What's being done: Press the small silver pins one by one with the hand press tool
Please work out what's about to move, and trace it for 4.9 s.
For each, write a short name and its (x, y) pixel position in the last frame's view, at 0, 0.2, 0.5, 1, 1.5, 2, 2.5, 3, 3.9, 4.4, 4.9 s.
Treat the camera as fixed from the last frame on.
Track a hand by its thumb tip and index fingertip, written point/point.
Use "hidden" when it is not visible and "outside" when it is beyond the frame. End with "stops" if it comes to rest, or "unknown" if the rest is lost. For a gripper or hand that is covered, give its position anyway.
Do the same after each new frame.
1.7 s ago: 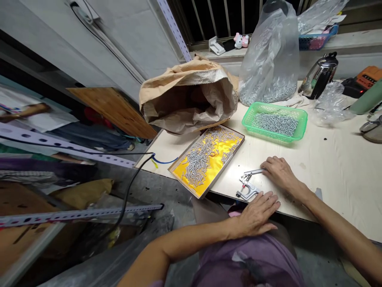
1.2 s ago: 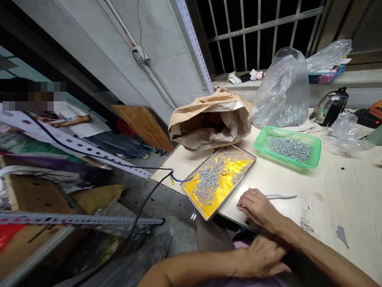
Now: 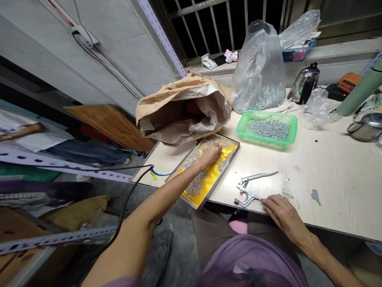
silver hand press pliers: (252, 189) (252, 189) (251, 189) (252, 187) (251, 188) (251, 189) (250, 191) (261, 190) (256, 190) (250, 190) (246, 192)
small silver pin: hidden (228, 162) (239, 194) (241, 195) (240, 197) (240, 199) (240, 199) hidden hidden (239, 199) hidden
left hand: (218, 151)/(219, 155) (225, 164)/(227, 165) (240, 194)/(237, 194) (246, 195)/(240, 197) (243, 200)/(238, 200) (243, 201)/(239, 201) (242, 200)/(236, 202) (260, 200)/(267, 180) (267, 196)/(263, 193) (276, 220)/(277, 203) (276, 228)/(275, 200)
right hand: (267, 205)/(261, 202) (270, 205)/(263, 201) (269, 202)/(264, 200) (271, 199)/(266, 197) (271, 199)/(266, 199) (264, 202)/(259, 173) (264, 198)/(261, 181) (271, 202)/(265, 182) (272, 193)/(271, 196) (270, 173)/(268, 172) unknown

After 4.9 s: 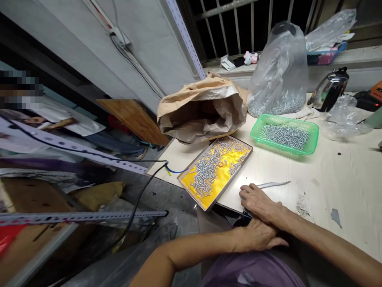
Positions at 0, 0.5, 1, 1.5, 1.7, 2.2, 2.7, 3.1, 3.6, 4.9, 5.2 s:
silver hand press pliers: (255, 199) (261, 200) (261, 200) (260, 198) (261, 198) (261, 197) (261, 197) (261, 196) (259, 197) (266, 199) (266, 197)
small silver pin: hidden hidden hidden (245, 172) (249, 202) (248, 206) (248, 205) (248, 206) (248, 207) hidden hidden
left hand: (286, 243)/(286, 212) (235, 164)/(237, 164) (226, 151)/(227, 153) (242, 171)/(242, 173) (250, 200)/(248, 202) (251, 206)/(246, 209) (250, 206)/(246, 208) (250, 208)/(246, 209) (251, 207)/(246, 209) (277, 208)/(272, 202) (278, 207)/(277, 197)

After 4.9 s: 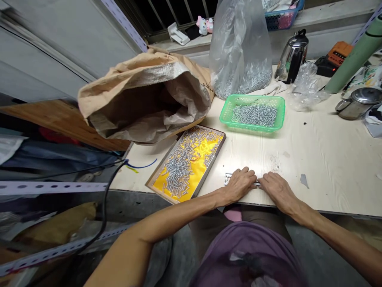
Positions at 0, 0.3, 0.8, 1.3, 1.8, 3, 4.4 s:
silver hand press pliers: (246, 181) (246, 179) (240, 179) (237, 179) (240, 182) (243, 176) (242, 179)
left hand: (256, 186)/(252, 183) (257, 185)/(256, 176) (266, 204)/(263, 189) (268, 212)/(267, 191) (207, 141)/(210, 144) (235, 186)/(232, 189) (234, 192)/(230, 197)
right hand: (261, 182)/(261, 185) (259, 183)/(258, 174) (259, 158)/(260, 159) (215, 186)/(215, 181) (260, 122)/(259, 113) (263, 183)/(260, 188) (255, 188)/(255, 179)

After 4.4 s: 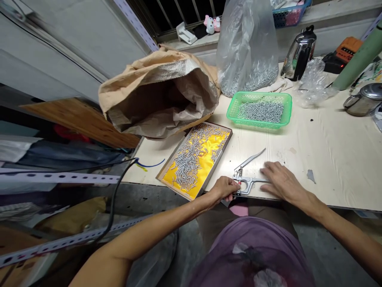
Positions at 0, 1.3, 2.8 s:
left hand: (241, 187)/(237, 191) (242, 185)/(237, 192) (262, 181)/(260, 178)
right hand: (262, 183)/(261, 174) (262, 182)/(257, 160) (267, 179)/(267, 179)

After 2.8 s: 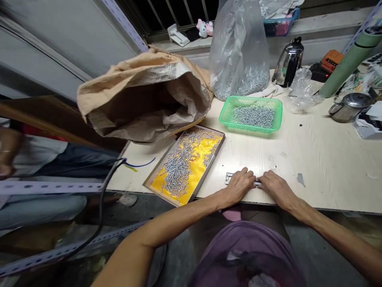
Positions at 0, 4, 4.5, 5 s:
silver hand press pliers: (246, 180) hidden hidden (229, 199)

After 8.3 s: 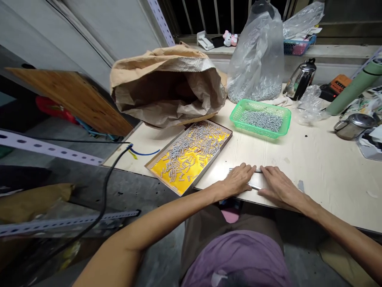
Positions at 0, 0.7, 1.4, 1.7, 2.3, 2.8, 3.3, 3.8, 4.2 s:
silver hand press pliers: (251, 179) (248, 176) (242, 179) stops
small silver pin: hidden hidden hidden hidden (199, 159) (231, 184) (230, 186) stops
left hand: (251, 187)/(257, 171) (254, 182)/(253, 171) (266, 222)/(262, 208) (198, 168)/(201, 169) (199, 160)/(200, 163) (232, 184)/(229, 188) (230, 187)/(226, 192) stops
right hand: (259, 188)/(256, 169) (258, 179)/(257, 171) (232, 186)/(233, 188) (230, 180)/(227, 183) (261, 131)/(256, 123) (257, 187)/(251, 186) (257, 188)/(252, 188) (251, 190)/(248, 161) (251, 186)/(247, 164)

